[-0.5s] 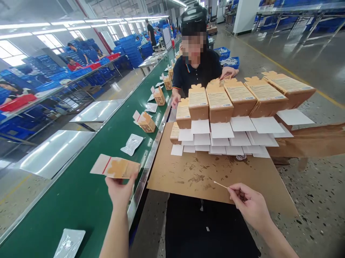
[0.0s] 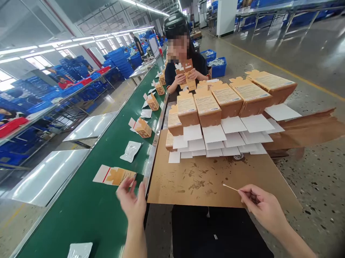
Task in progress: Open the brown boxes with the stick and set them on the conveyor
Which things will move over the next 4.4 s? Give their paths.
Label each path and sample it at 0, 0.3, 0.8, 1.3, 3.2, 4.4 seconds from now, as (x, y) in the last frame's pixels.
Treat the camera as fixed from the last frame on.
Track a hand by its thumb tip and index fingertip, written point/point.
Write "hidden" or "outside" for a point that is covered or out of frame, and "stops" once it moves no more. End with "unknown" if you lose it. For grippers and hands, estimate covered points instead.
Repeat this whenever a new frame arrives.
thin wooden swab stick: (231, 188) (229, 187) (244, 158) (247, 156) (223, 185) (230, 190)
brown carton with white flaps: (170, 140) (164, 150) (150, 171) (163, 174) (129, 178) (138, 143)
brown carton with white flaps: hidden hidden hidden hidden (171, 137) (157, 153)
right hand: (238, 187)/(240, 199) (234, 189)/(236, 198) (248, 161)/(252, 168) (251, 161)/(254, 167) (226, 188)/(228, 196) (236, 193)/(238, 204)

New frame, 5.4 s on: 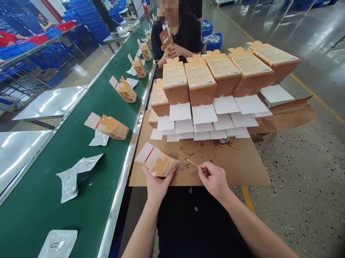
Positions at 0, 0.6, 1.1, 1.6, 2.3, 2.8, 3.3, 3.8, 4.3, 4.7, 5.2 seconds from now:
thin wooden swab stick: (193, 163) (199, 170) (203, 166) (212, 170) (200, 171) (178, 170) (196, 167) (197, 173) (200, 168) (208, 165) (223, 162)
brown carton with white flaps: (162, 163) (145, 163) (107, 124) stops
brown carton with white flaps: hidden (154, 118) (154, 118) (152, 119) (125, 179) (148, 159) (161, 161) (163, 161) (74, 209) (111, 120) (111, 120)
left hand: (173, 167)/(156, 163) (157, 165)/(138, 165) (115, 178)/(82, 186) (157, 116)/(154, 116) (139, 183)/(138, 173) (162, 160)/(155, 156) (173, 166)/(155, 162) (172, 166)/(153, 165) (114, 190)/(91, 198) (107, 188)/(78, 201) (138, 119)/(138, 121)
right hand: (197, 166)/(198, 174) (203, 172)/(206, 180) (206, 169)/(209, 176) (219, 173)/(218, 181) (206, 174)/(209, 182) (183, 172)/(187, 179) (200, 170)/(203, 178) (200, 175)/(206, 185) (203, 170)/(207, 178) (212, 168)/(216, 175) (228, 165)/(230, 171)

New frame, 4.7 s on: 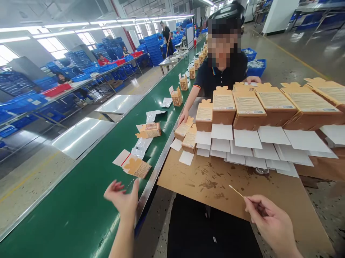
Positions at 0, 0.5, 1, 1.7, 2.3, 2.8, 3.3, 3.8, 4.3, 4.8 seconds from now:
thin wooden swab stick: (237, 192) (257, 194) (274, 174) (233, 183) (203, 188) (221, 188) (227, 192) (233, 190) (244, 192) (256, 198)
brown carton with white flaps: (183, 130) (183, 130) (163, 139) (180, 165) (183, 166) (190, 177) (179, 167) (132, 161) (158, 122) (158, 122)
brown carton with white flaps: hidden hidden hidden hidden hidden hidden hidden (184, 127) (184, 127) (170, 130)
left hand: (139, 179)/(118, 182) (174, 127)/(173, 129) (159, 146)/(147, 141) (186, 174)/(177, 164) (190, 176)/(178, 166) (195, 184)/(178, 175) (182, 176)/(168, 171) (142, 168)/(123, 166) (172, 131)/(168, 127) (170, 137)/(166, 137)
right hand: (243, 197)/(245, 207) (264, 200)/(265, 209) (284, 183)/(284, 189) (242, 190)/(239, 196) (207, 192)/(208, 201) (224, 192)/(226, 203) (230, 195)/(232, 207) (239, 196)/(239, 205) (247, 200)/(249, 206) (263, 206)/(262, 216)

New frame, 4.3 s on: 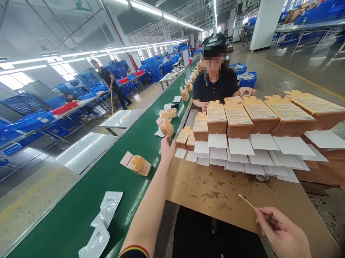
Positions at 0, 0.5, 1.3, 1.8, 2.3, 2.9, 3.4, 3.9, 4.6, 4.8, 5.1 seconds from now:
thin wooden swab stick: (247, 201) (260, 208) (202, 206) (221, 204) (233, 218) (235, 203) (246, 207) (269, 206) (273, 182) (242, 197) (209, 204)
brown carton with white flaps: (183, 137) (170, 141) (185, 175) hidden hidden (143, 171) (165, 144) stops
brown carton with white flaps: hidden hidden hidden hidden hidden hidden (183, 135) (183, 147) (183, 174) (188, 174) (189, 174)
left hand: (172, 142)/(168, 139) (171, 148)/(167, 148) (193, 188)/(178, 178) unknown
right hand: (250, 210)/(254, 217) (267, 215)/(268, 227) (209, 212)/(209, 223) (228, 212)/(229, 225) (237, 222)/(243, 241) (239, 207)/(245, 221) (253, 214)/(257, 229) (275, 214)/(275, 225) (278, 190)/(280, 198) (251, 205)/(248, 212) (214, 208)/(214, 219)

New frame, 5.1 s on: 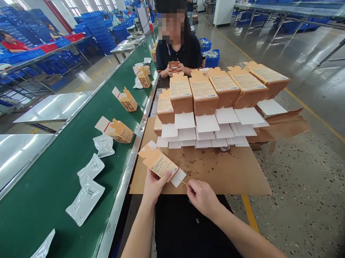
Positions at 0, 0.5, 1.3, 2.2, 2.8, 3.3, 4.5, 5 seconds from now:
thin wooden swab stick: (184, 183) (203, 176) (212, 177) (219, 176) (193, 184) (191, 183) (211, 180) (228, 176)
brown carton with white flaps: (160, 162) (170, 173) (92, 196) (130, 103) stops
brown carton with white flaps: hidden hidden (149, 122) (150, 122) (162, 163) (164, 165) (85, 187) (116, 128)
left hand: (170, 170)/(160, 164) (179, 181)/(162, 174) (127, 184)/(102, 192) (150, 122)/(146, 124) (168, 169)/(162, 164) (175, 174)/(162, 166) (115, 180)/(83, 189) (118, 172)/(105, 175)
right hand: (189, 185)/(190, 194) (208, 180)/(209, 190) (216, 181)/(218, 189) (226, 182)/(226, 189) (201, 189)/(200, 199) (196, 187)/(197, 196) (214, 185)/(216, 193) (231, 183)/(233, 189)

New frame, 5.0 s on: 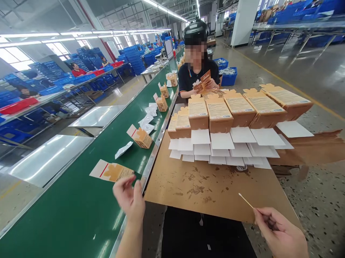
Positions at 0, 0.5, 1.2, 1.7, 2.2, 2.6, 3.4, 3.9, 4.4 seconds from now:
thin wooden swab stick: (246, 201) (250, 202) (245, 168) (230, 186) (204, 198) (218, 203) (223, 201) (243, 197) hidden
brown carton with white flaps: (173, 125) (171, 143) (168, 178) (175, 177) (176, 180) (184, 188) (111, 183) (119, 169) (119, 169)
brown carton with white flaps: hidden hidden hidden hidden hidden (173, 128) (173, 128) (173, 128) (162, 130)
right hand: (249, 210)/(252, 218) (257, 212)/(257, 218) (249, 172)/(251, 176) (236, 193)/(237, 202) (212, 204)/(212, 215) (224, 209)/(227, 222) (229, 206)/(231, 218) (250, 205)/(251, 215) unknown

